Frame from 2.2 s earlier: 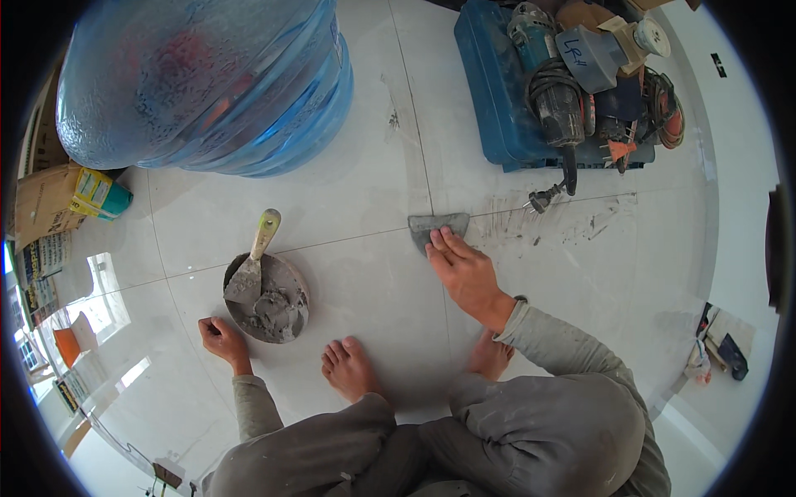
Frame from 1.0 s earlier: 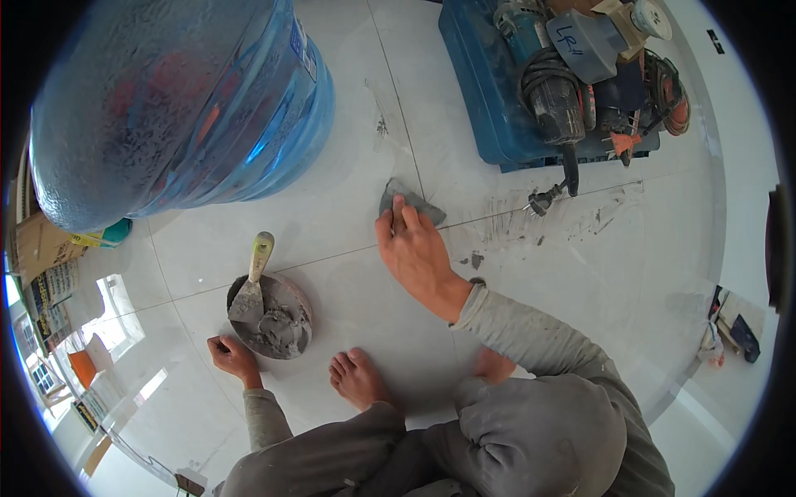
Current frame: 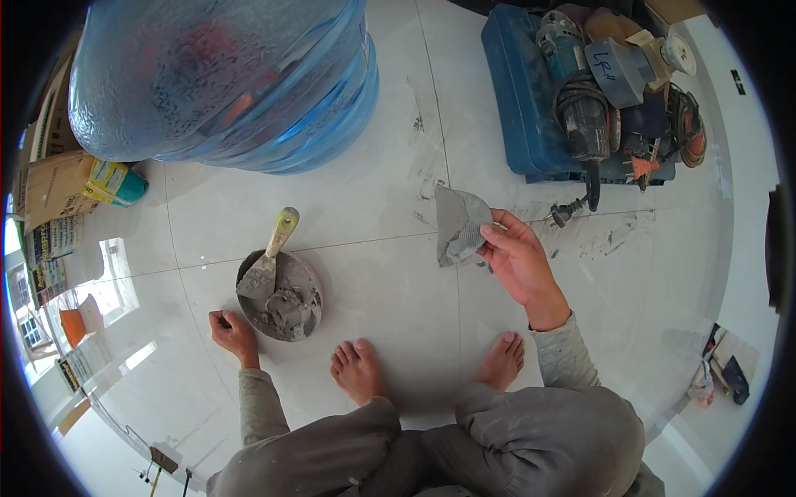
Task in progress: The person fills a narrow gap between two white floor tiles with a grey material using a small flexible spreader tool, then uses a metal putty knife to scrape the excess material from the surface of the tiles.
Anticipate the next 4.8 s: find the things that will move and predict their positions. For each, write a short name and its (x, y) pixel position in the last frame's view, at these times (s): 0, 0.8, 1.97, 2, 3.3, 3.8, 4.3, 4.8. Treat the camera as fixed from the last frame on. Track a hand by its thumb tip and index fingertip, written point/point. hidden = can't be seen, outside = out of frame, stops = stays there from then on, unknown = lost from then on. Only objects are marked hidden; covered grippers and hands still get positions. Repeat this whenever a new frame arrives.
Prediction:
small grey flexible grout spreader: (460, 226) (420, 240) (650, 242) (651, 236) (632, 239) (639, 226) (620, 239) (603, 223)
left hand: (225, 309)/(228, 314) (223, 308)/(227, 315) (216, 293)/(218, 302) (217, 293)/(219, 302) (212, 301)/(214, 315) (213, 299)/(215, 313) (216, 307)/(216, 314) (209, 302)/(211, 306)
right hand: (487, 222)/(480, 208) (421, 273)/(416, 261) (644, 248)/(650, 246) (650, 242)/(655, 238) (635, 248)/(640, 235) (639, 234)/(643, 219) (624, 248)/(630, 233) (602, 241)/(610, 222)

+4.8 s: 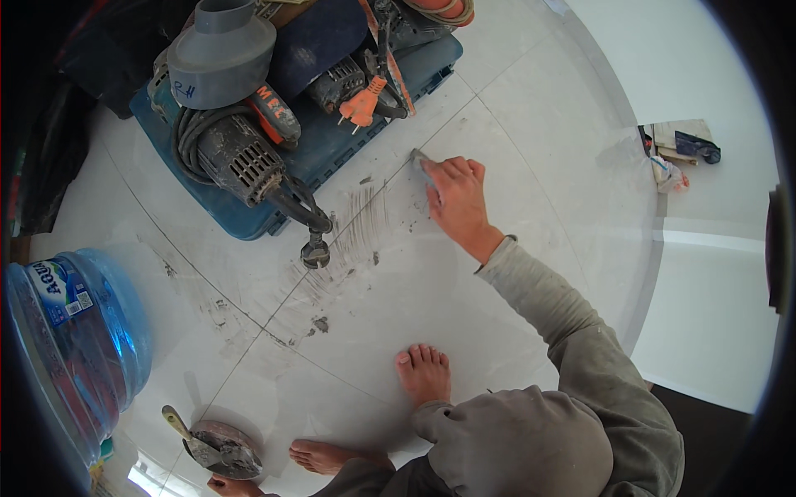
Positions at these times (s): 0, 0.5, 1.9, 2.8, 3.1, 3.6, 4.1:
small grey flexible grout spreader: (422, 166) (451, 144) (444, 148) (432, 178) (377, 242) (311, 312) (412, 156)
right hand: (436, 184)/(428, 160) (455, 154)/(451, 135) (452, 154)/(447, 139) (437, 187)/(434, 170) (388, 245)/(378, 226) (334, 318)/(312, 305) (413, 161)/(414, 146)

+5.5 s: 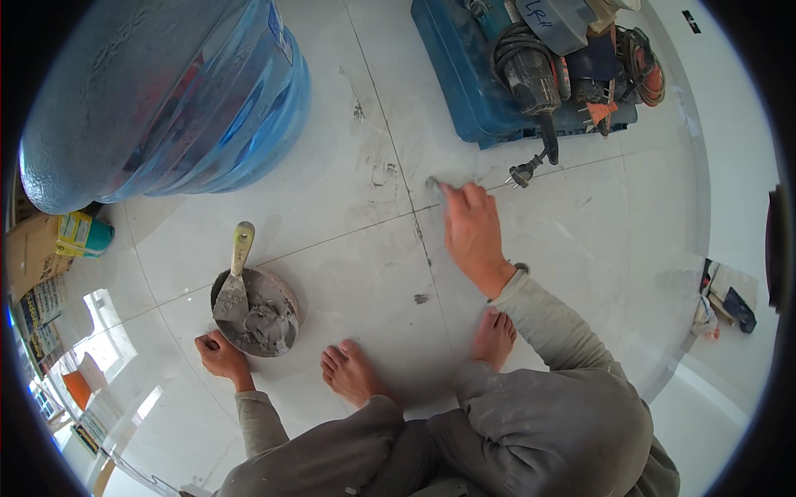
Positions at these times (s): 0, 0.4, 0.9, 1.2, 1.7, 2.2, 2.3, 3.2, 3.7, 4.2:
small grey flexible grout spreader: (437, 189) (430, 214) (427, 227) (427, 225) (436, 288) (428, 269) (424, 242) (356, 29) (389, 222) (369, 59)
right hand: (447, 213)/(443, 188) (437, 247)/(434, 219) (444, 245)/(436, 222) (447, 240)/(432, 221) (459, 303)/(443, 286) (456, 270)/(435, 255) (455, 252)/(436, 235) (371, 32)/(364, 31) (411, 212)/(398, 193) (377, 74)/(374, 69)

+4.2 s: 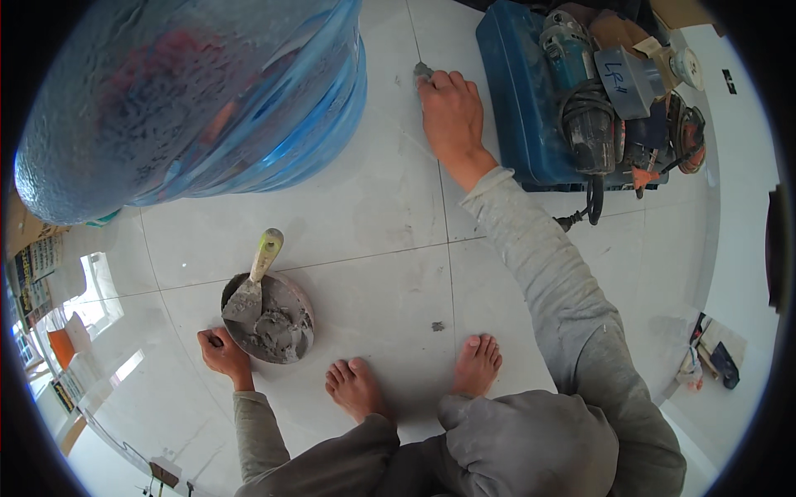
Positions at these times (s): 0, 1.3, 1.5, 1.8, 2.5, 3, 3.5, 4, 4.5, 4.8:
small grey flexible grout spreader: (423, 73) (418, 28) (408, 30) (399, 198) (437, 272) (414, 259) (440, 284) (368, 302) (334, 269) (369, 238)
round bowl of grey grout with putty knife: (267, 318) (267, 318) (267, 318) (267, 318) (264, 316) (267, 315) (265, 315) (292, 297) (300, 292) (306, 287)
left hand: (213, 325)/(216, 336) (214, 325)/(218, 336) (213, 329)/(216, 340) (213, 324)/(216, 333) (241, 349)/(243, 334) (247, 342)/(246, 332) (265, 344)/(260, 339) (273, 327)/(269, 317) (280, 324)/(276, 322) (282, 323)/(280, 321)
right hand: (429, 92)/(426, 85) (433, 34)/(427, 30) (421, 37)/(415, 34) (419, 210)/(410, 194) (440, 291)/(429, 283) (427, 266)/(415, 251) (456, 264)/(454, 257) (365, 299)/(347, 283) (341, 265)/(346, 253) (376, 236)/(381, 223)

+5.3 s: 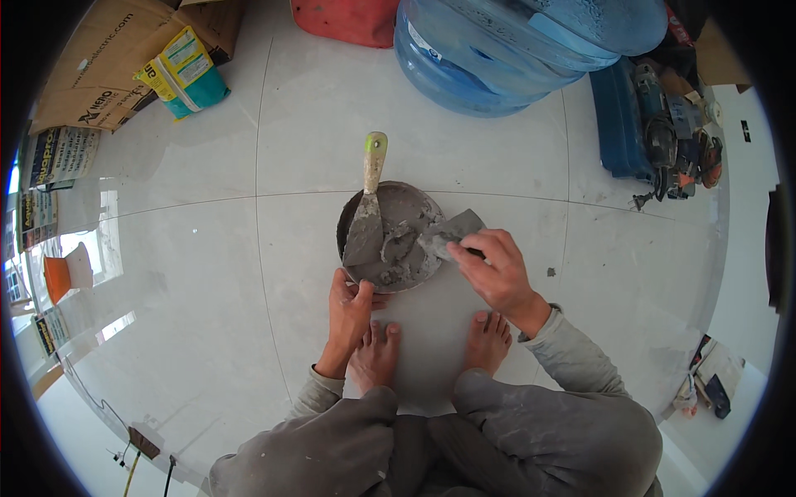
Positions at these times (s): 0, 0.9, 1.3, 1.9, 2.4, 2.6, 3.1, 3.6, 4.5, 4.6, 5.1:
small grey flexible grout spreader: (453, 235) (443, 199) (447, 251) (489, 268) (566, 212) (559, 213) (510, 209) (553, 217) (532, 221) (549, 215) (490, 198)
round bowl of grey grout with putty knife: (391, 237) (404, 236) (404, 240) (384, 240) (286, 272) (281, 285) stops
left hand: (367, 276)/(365, 271) (372, 275)/(360, 270) (371, 278)/(367, 265) (353, 280)/(350, 261) (272, 302)/(270, 287) (256, 316)/(260, 315) (265, 338)/(262, 337) stops
right hand: (463, 254)/(456, 241) (463, 223)/(449, 200) (463, 260)/(452, 246) (496, 255)/(489, 241) (568, 217)/(577, 197) (553, 219)/(566, 198) (500, 223)/(519, 193) (551, 217)/(558, 203) (518, 238)/(517, 210) (531, 230)/(535, 203) (493, 217)/(495, 191)

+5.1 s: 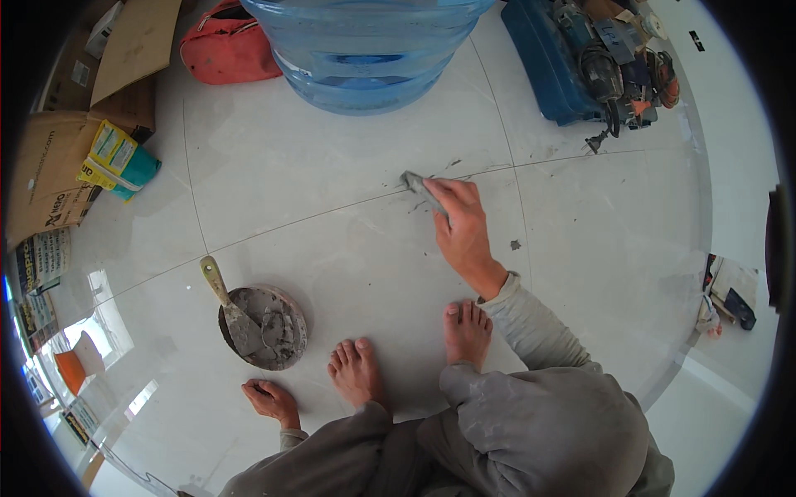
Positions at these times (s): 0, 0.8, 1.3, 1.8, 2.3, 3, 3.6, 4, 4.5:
small grey flexible grout spreader: (423, 190) (347, 245) (413, 191) (402, 187) (401, 184) (389, 221) (331, 204) (385, 196) (371, 198)
round bowl of grey grout with putty knife: (262, 327) (262, 327) (268, 328) (210, 355) (208, 358) (212, 359) (209, 360) stops
left hand: (261, 379)/(259, 381) (258, 380)/(257, 379) (260, 364)/(256, 349) (220, 384)/(214, 372) (201, 387)/(198, 380) stops
right hand: (433, 208)/(425, 182) (376, 243)/(360, 221) (430, 209)/(410, 194) (418, 208)/(395, 194) (408, 201)/(404, 174) (402, 228)/(385, 209) (355, 218)/(329, 209) (395, 213)/(383, 189) (400, 219)/(378, 207)

